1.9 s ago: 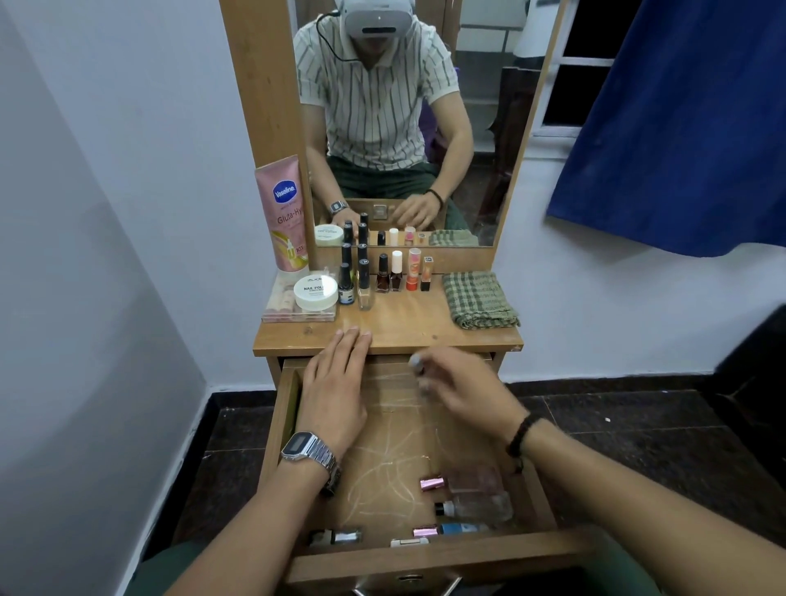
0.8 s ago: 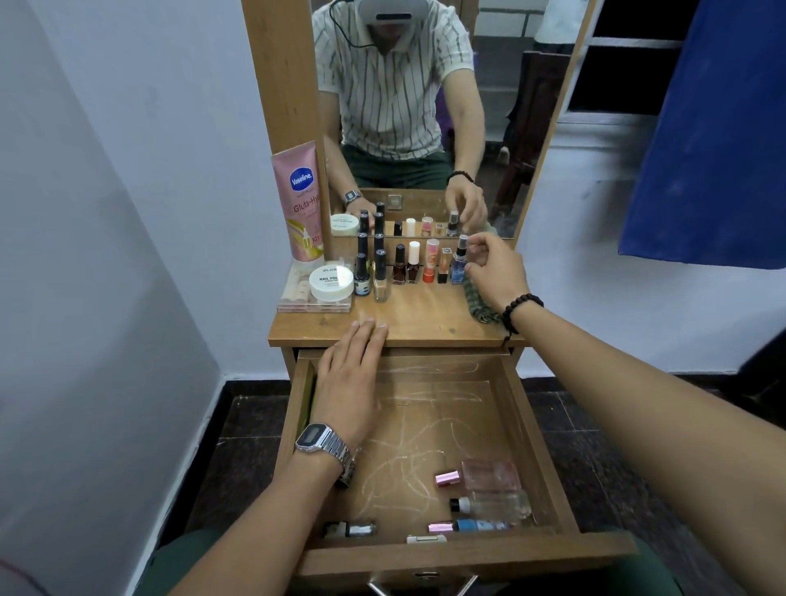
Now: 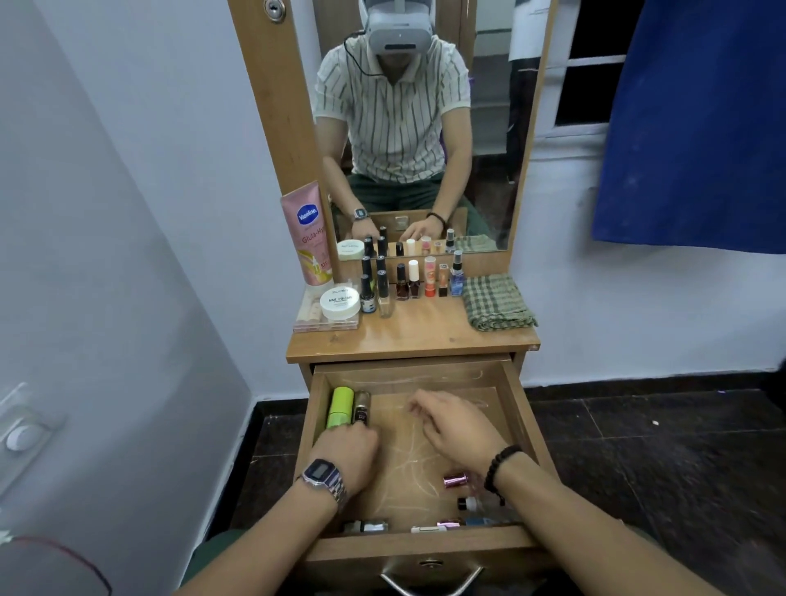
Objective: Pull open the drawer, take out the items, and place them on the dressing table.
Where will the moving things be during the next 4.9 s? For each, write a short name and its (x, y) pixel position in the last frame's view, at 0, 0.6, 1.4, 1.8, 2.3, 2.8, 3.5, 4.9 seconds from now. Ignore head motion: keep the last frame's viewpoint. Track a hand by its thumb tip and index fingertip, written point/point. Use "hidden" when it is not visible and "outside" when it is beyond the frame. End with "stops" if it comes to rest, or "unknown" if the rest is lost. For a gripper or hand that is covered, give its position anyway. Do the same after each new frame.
rose-gold patterned bottle: (375, 404) (408, 283) (406, 297) stops
dark gold patterned bottle: (361, 408) (361, 408) (361, 408) hidden hidden hidden (431, 367) (423, 297)
left hand: (369, 443)/(368, 440) (409, 269)/(417, 260) (419, 272)/(432, 262) (397, 413)/(401, 407) (380, 401)/(395, 384) (387, 407)/(394, 394) (434, 360)/(427, 352) (423, 285)/(434, 276)
right hand: (431, 418)/(409, 407) (438, 413)/(415, 401) (441, 411)/(424, 381) (456, 393)/(441, 337) (462, 395)/(449, 334) stops

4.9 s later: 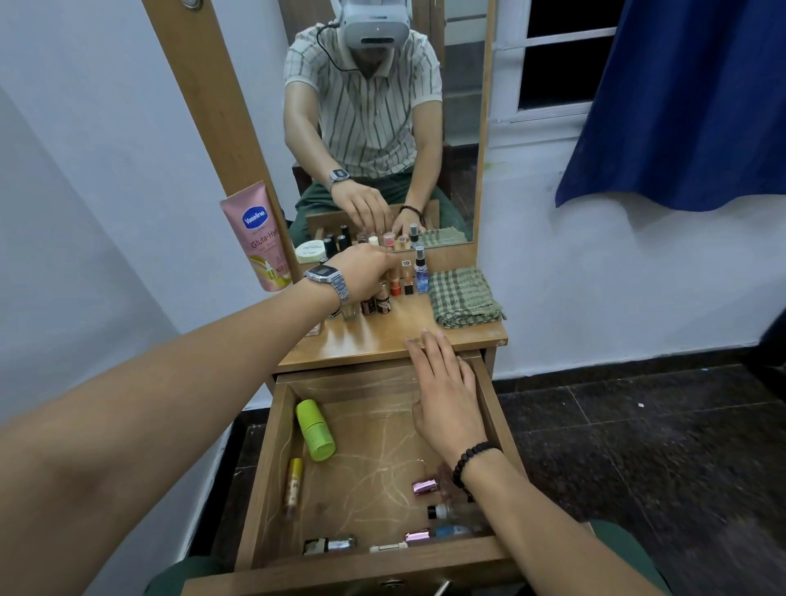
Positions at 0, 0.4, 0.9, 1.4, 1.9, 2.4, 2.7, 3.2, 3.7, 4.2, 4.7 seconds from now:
pink perfume bottle: (440, 484) (440, 484) (440, 484) (440, 484) (446, 473) (428, 454) (378, 422) (386, 389) (406, 339) (404, 288) (398, 287)
left hand: (382, 283)/(395, 273) (392, 281)/(401, 271) (404, 454)/(414, 445) (434, 479)/(434, 464) (439, 475)/(438, 461) (416, 457)/(421, 425) (367, 424)/(384, 388) (380, 391)/(368, 322) (334, 409)/(327, 345) (332, 411)/(328, 346) (324, 415)/(326, 348)
right hand: (426, 399)/(411, 336) (425, 398)/(411, 335) (428, 392)/(409, 337) (429, 392)/(410, 336) (430, 391)/(410, 336) (426, 387)/(402, 366) (391, 429)/(381, 406) (374, 410)/(383, 392) (398, 355)/(408, 322) (398, 302)/(404, 283) (413, 298)/(412, 276)

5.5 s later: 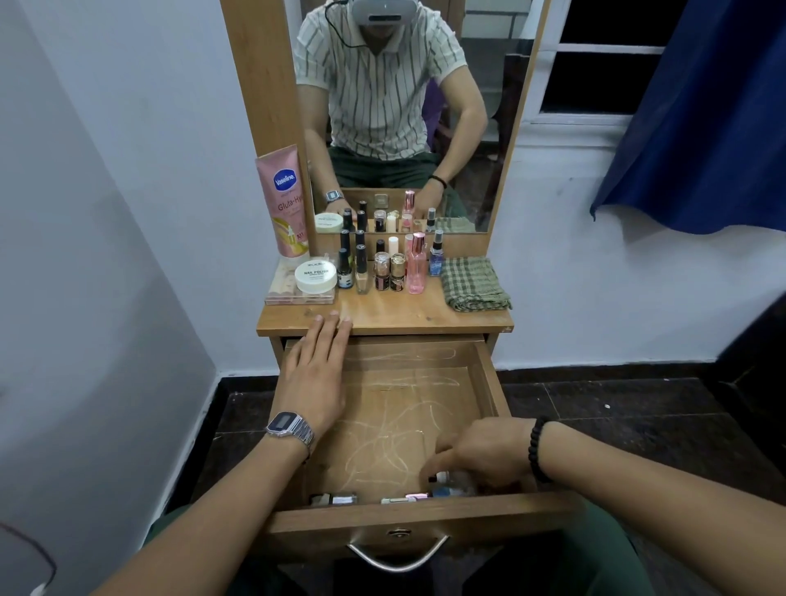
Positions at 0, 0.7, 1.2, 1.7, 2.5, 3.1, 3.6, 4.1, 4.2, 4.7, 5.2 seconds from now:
clear glass perfume bottle: (459, 480) (441, 427) (440, 408) (431, 414) (436, 409) (442, 262) (436, 270) stops
metallic pink perfume cap: (416, 496) (418, 471) (396, 410) (397, 404) (406, 401) (452, 234) (441, 244) stops
blue lip balm tube: (447, 493) (447, 493) (447, 493) (447, 493) (447, 493) (447, 493) (447, 493) (447, 493) (447, 493) (436, 426) (409, 373)
left hand: (331, 382)/(344, 318) (416, 472)/(415, 457) (392, 414)/(393, 402) (398, 408)/(398, 396) (408, 399)/(411, 361) (355, 382)/(360, 333) (334, 375)/(352, 341) (352, 391)/(372, 382) (353, 394)/(373, 387) (363, 393)/(377, 388) (383, 386)/(382, 373)
right hand: (472, 476)/(419, 470) (442, 433)/(424, 406) (437, 419)/(418, 386) (429, 427)/(411, 398) (421, 421)/(421, 384) (440, 261)/(447, 237) (443, 275)/(444, 248) (440, 442)/(422, 432) (449, 484)/(437, 471) (439, 425)/(435, 415) (407, 380)/(403, 367)

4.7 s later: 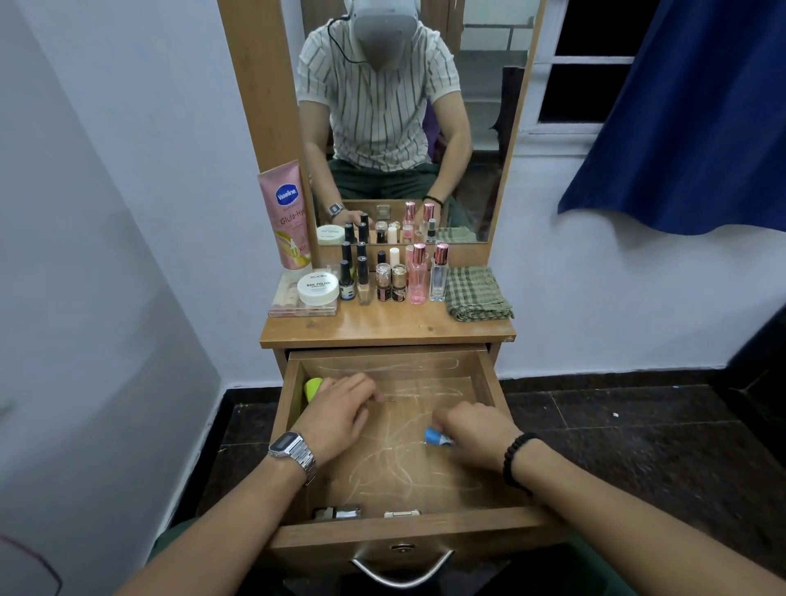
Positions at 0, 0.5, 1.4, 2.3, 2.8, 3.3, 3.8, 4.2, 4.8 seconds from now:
blue lip balm tube: (440, 437) (411, 383) (349, 287) stops
lime green roll-on bottle: (313, 390) (313, 390) (313, 390) (332, 410) (352, 400) (296, 296) (286, 303) stops
yellow lip balm tube: (307, 445) (307, 445) (307, 445) (307, 445) (307, 445) (307, 445) (307, 445) (341, 422) (381, 394)
left hand: (366, 404)/(380, 399) (386, 397)/(384, 384) (352, 272)/(353, 268) (320, 391)/(345, 385) (344, 403)/(363, 381) (308, 295)/(297, 280) (309, 302)/(311, 281) (305, 479)/(327, 420) (388, 391)/(384, 401)
right hand: (443, 436)/(439, 426) (409, 391)/(406, 377) (408, 381)/(411, 376) (452, 385)/(437, 325) (451, 387)/(436, 325) (453, 387)/(437, 326) (454, 385)/(436, 325) (453, 386)/(437, 325) (427, 385)/(420, 330)

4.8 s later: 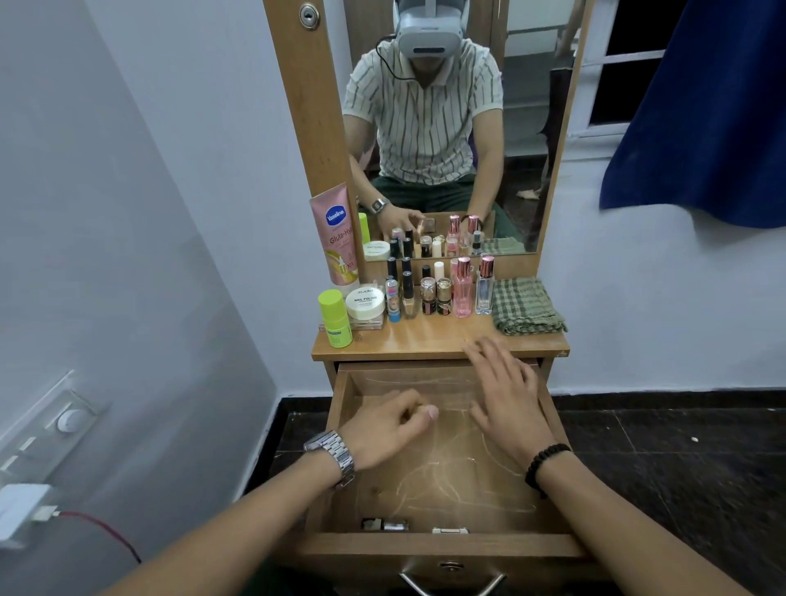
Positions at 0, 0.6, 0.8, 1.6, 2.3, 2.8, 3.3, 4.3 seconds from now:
yellow lip balm tube: (426, 409) (431, 401) (433, 397) (360, 325) stops
small silver-capped bottle: (384, 525) (384, 525) (384, 525) (384, 525) (391, 523) (395, 522) (407, 445) (390, 317)
left hand: (433, 406)/(430, 416) (412, 384)/(433, 399) (407, 384)/(424, 389) (399, 411)/(404, 411) (401, 519)/(408, 510) (392, 517)/(400, 513) (411, 447)/(407, 434) (388, 394)/(404, 404)
right hand: (473, 401)/(466, 344) (436, 416)/(435, 400) (438, 413)/(436, 399) (359, 335)/(363, 329) (459, 512)/(451, 520) (432, 509)/(405, 514) (411, 458)/(408, 443) (388, 319)/(388, 297)

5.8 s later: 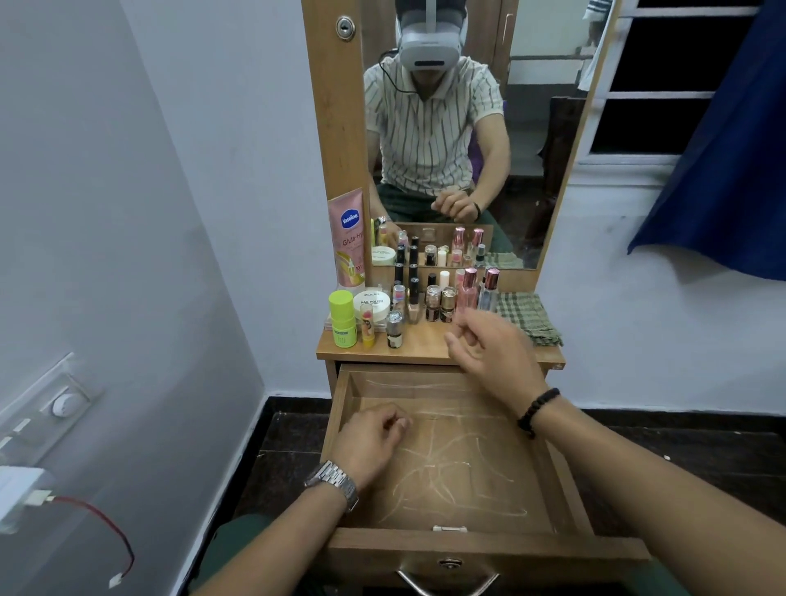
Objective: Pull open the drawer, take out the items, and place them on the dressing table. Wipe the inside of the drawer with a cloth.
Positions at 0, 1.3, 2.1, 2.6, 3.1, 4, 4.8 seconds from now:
green checkered cloth: (528, 317) (553, 366) (462, 444) (442, 438) (460, 423) (467, 444) (418, 445)
left hand: (406, 417)/(411, 422) (370, 441)/(368, 400) (375, 452)/(345, 399) stops
right hand: (451, 336)/(456, 342) (570, 343)/(556, 362) (449, 479)/(456, 421) (438, 456)/(444, 418) (458, 446)/(467, 413) (467, 438)/(479, 427) (416, 461)/(425, 416)

